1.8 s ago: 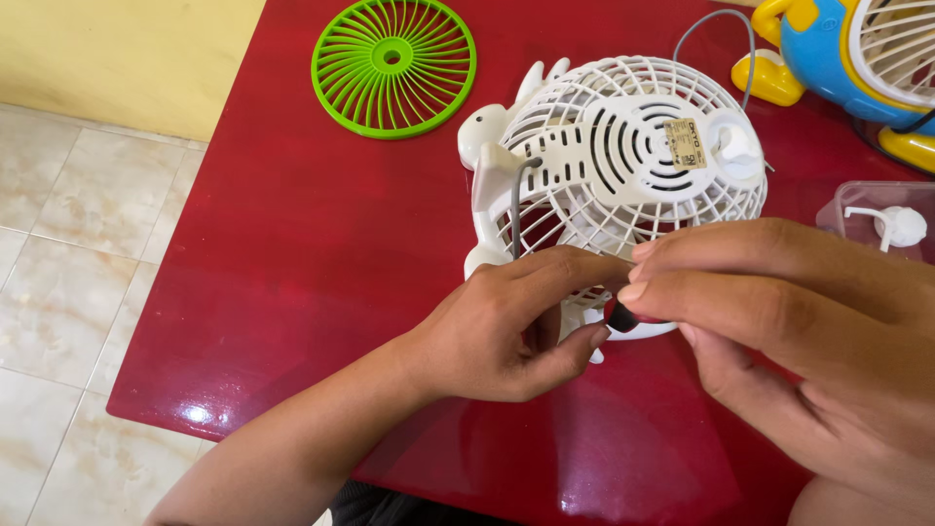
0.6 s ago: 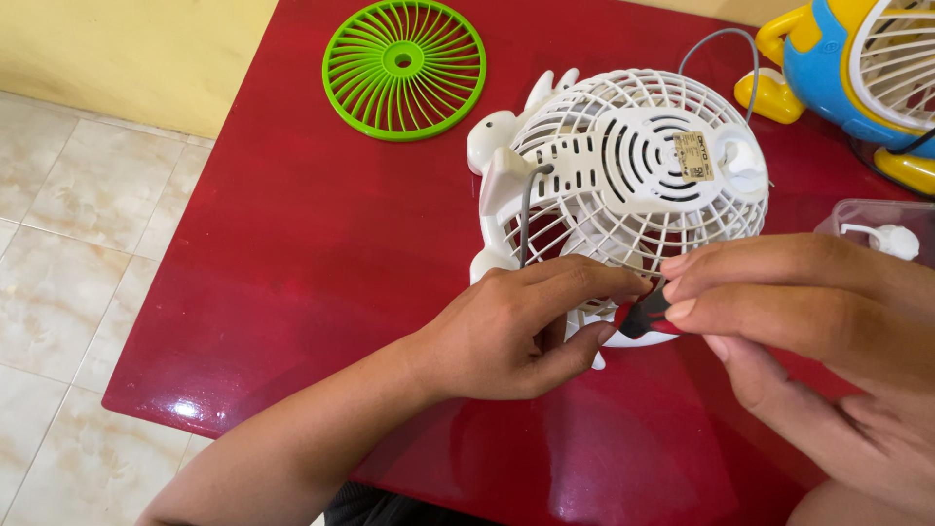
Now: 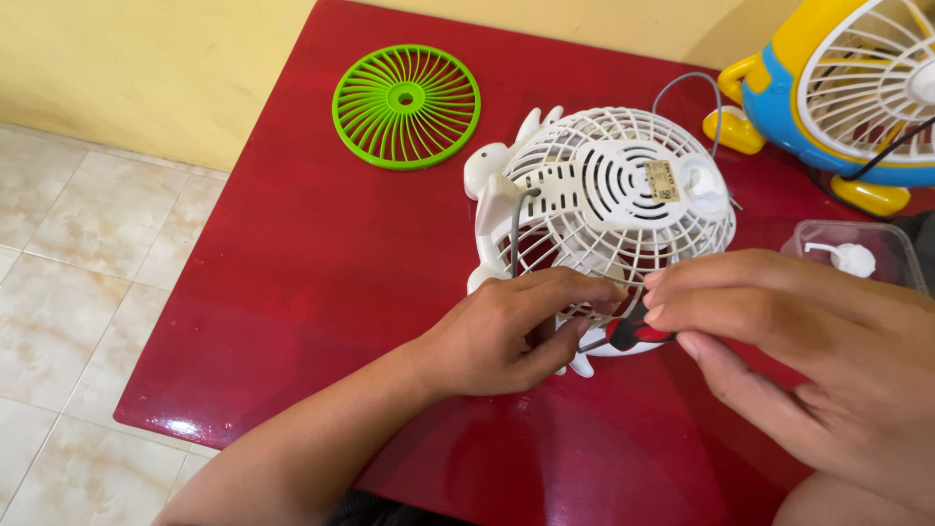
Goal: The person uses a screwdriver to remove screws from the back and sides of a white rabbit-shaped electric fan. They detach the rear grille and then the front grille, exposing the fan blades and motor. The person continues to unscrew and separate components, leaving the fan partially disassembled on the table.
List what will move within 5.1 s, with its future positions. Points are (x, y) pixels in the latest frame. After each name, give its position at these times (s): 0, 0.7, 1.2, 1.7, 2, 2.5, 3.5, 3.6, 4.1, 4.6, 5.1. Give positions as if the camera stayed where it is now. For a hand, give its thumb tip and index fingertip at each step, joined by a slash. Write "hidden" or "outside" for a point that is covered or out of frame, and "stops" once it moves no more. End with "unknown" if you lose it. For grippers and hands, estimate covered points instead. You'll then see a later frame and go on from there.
left hand: (581, 331)/(615, 291) (573, 331)/(610, 296) (579, 340)/(616, 295) (595, 375)/(587, 325) (590, 371)/(602, 310) (601, 365)/(604, 325) (595, 364)/(596, 338) (597, 361)/(600, 332) (550, 383)/(553, 333) (550, 380)/(571, 327) (549, 380)/(577, 325)
right hand: (686, 342)/(668, 303) (693, 340)/(682, 288) (644, 371)/(641, 313) (625, 395)/(623, 317) (633, 369)/(612, 318) (605, 361)/(626, 257) (649, 390)/(614, 325) (632, 377)/(632, 274) (628, 363)/(622, 316) (630, 364)/(617, 312) (634, 365)/(607, 319)

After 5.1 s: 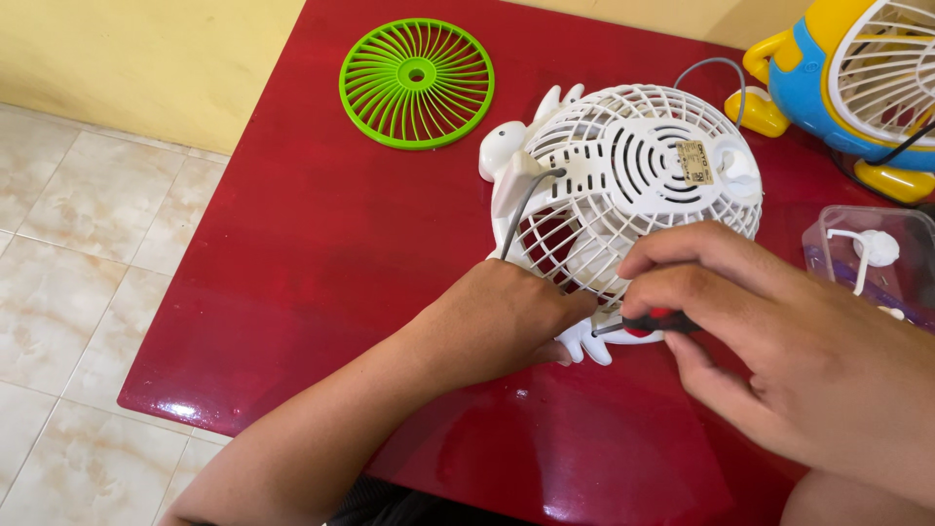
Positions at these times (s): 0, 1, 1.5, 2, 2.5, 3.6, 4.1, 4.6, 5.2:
red and black screwdriver: (649, 321) (661, 319) (641, 325) (640, 316) (636, 295) (642, 302) (632, 317) (637, 322) (645, 310)
left hand: (560, 367)/(589, 312) (558, 368)/(579, 343) (557, 369)/(581, 344) (555, 362)/(579, 346) (555, 362)/(576, 345) (558, 358)/(567, 353) (557, 358)/(564, 347) (562, 362)/(573, 352) (561, 356)/(578, 349)
right hand: (653, 350)/(626, 304) (686, 352)/(672, 299) (656, 357)/(641, 315) (627, 345)/(645, 298) (618, 319)/(641, 235) (611, 321)/(628, 256) (639, 353)/(618, 297) (647, 357)/(636, 309) (644, 315)/(632, 252)

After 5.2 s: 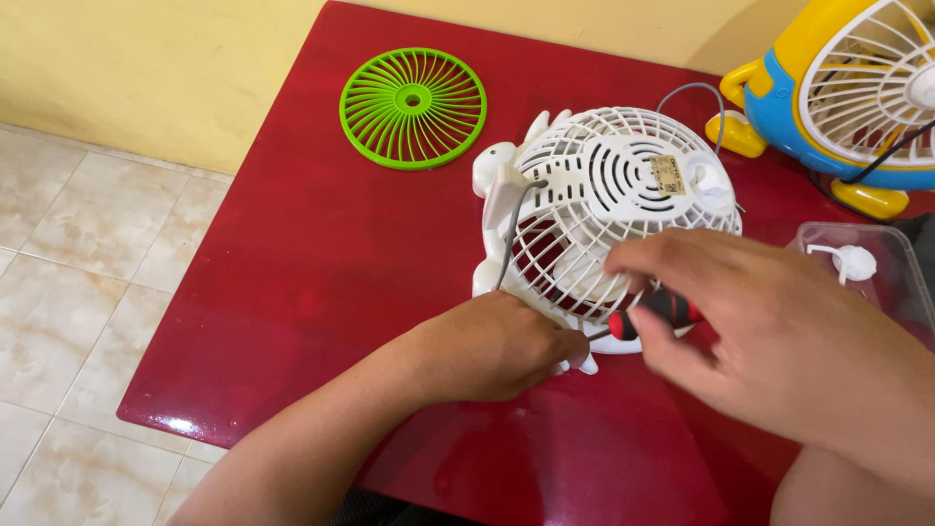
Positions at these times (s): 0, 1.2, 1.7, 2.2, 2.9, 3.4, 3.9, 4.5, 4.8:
red and black screwdriver: (634, 319) (642, 307) (638, 335) (646, 325) (711, 379) (645, 384) (632, 374) (640, 369) (643, 369)
white rabbit-shaped fan: (606, 221) (618, 219) (620, 219) (619, 219) (615, 222) (613, 228) (622, 218) (620, 212) (621, 204)
left hand: (556, 366)/(572, 360) (559, 367)/(581, 364) (557, 367)/(573, 366) (559, 370)/(577, 363) (571, 357)/(585, 347) (570, 356)/(584, 341) (566, 340)/(586, 316) (588, 331)/(606, 271) (593, 333)/(566, 240)
right hand: (634, 324)/(621, 264) (628, 329)/(626, 272) (653, 364)/(632, 322) (668, 359)/(648, 320) (696, 410)/(706, 370) (592, 366)/(619, 350) (583, 357)/(611, 352) (592, 350)/(614, 343) (600, 352)/(621, 338)

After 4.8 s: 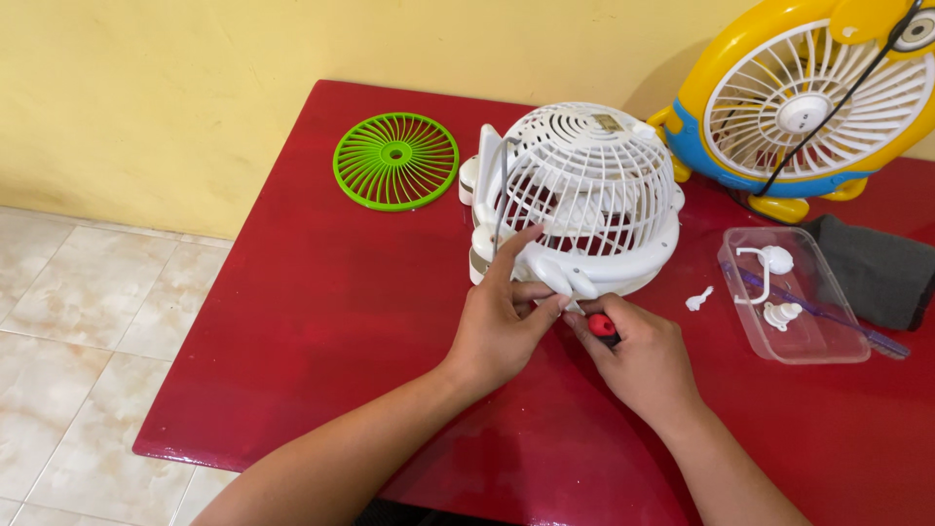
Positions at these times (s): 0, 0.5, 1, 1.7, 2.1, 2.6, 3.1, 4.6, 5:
red and black screwdriver: (608, 335) (608, 339) (694, 294) (629, 209) (615, 211) (605, 207) (609, 210) (801, 208) (804, 194)
left hand: (564, 302)/(535, 230) (558, 297)/(528, 265) (556, 299)/(527, 267) (553, 304)/(519, 270) (552, 303)/(519, 268) (552, 302)/(520, 270) (550, 301)/(520, 269) (547, 299)/(519, 267) (541, 280)/(512, 254)
right hand: (571, 324)/(587, 312) (575, 327)/(585, 309) (684, 295)/(690, 269) (625, 205)/(643, 166) (616, 206)/(627, 165) (615, 202)/(604, 139) (633, 199)/(620, 147) (829, 198)/(840, 172) (834, 184)/(858, 147)

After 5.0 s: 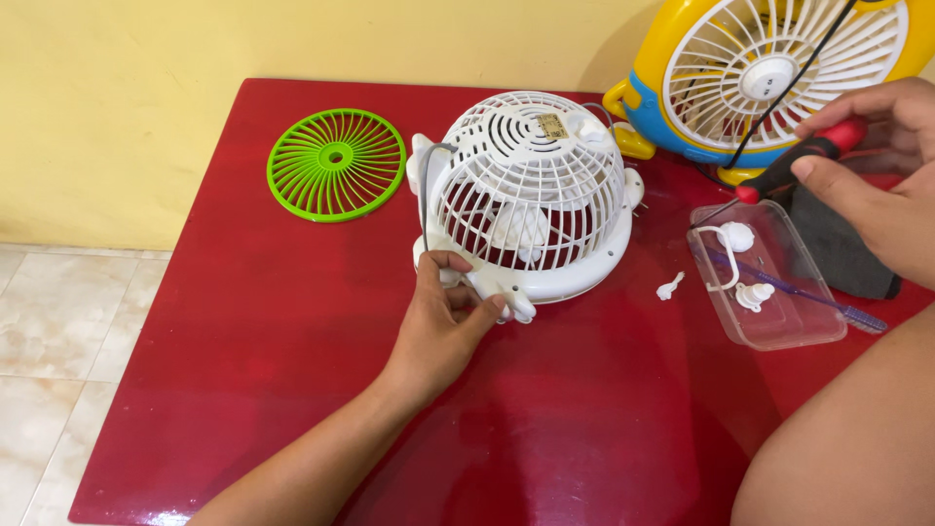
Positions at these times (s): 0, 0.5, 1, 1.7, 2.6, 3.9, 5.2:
red and black screwdriver: (774, 175) (645, 223) (623, 225) (621, 242) (607, 304) (566, 304) (587, 282)
white rabbit-shaped fan: (526, 197) (505, 198) (501, 196) (506, 195) (532, 218) (525, 220) (526, 232)
left hand: (498, 295)/(466, 268) (465, 270)/(420, 244) (507, 294)/(495, 224) (539, 288)/(523, 200) (516, 321)/(531, 256) (520, 314)/(529, 229) (584, 340)/(619, 243)
right hand: (806, 163)/(828, 119) (673, 217)/(666, 179) (647, 216)/(645, 180) (652, 245)/(644, 211) (652, 333)/(635, 281) (570, 328)/(583, 288) (563, 310)/(569, 269)

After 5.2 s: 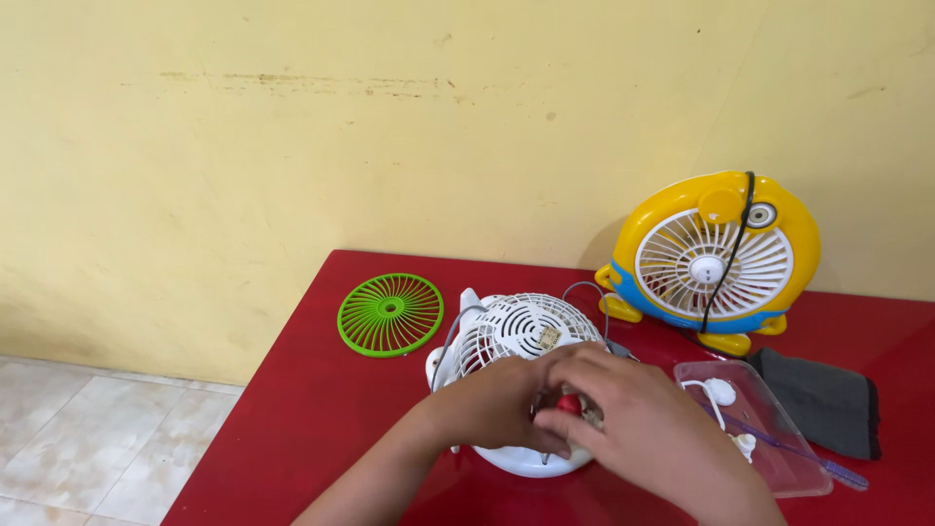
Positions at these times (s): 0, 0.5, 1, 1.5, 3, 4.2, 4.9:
left hand: (568, 457)/(594, 376) (572, 456)/(598, 328) (594, 448)/(600, 327) (582, 442)/(597, 324) (554, 453)/(568, 427) (586, 463)/(566, 427) (575, 464)/(562, 433)
right hand: (548, 427)/(554, 394) (553, 427)/(556, 392) (561, 417)/(563, 380) (577, 422)/(570, 391) (587, 438)/(555, 424) (567, 430)/(566, 405) (576, 439)/(561, 413)

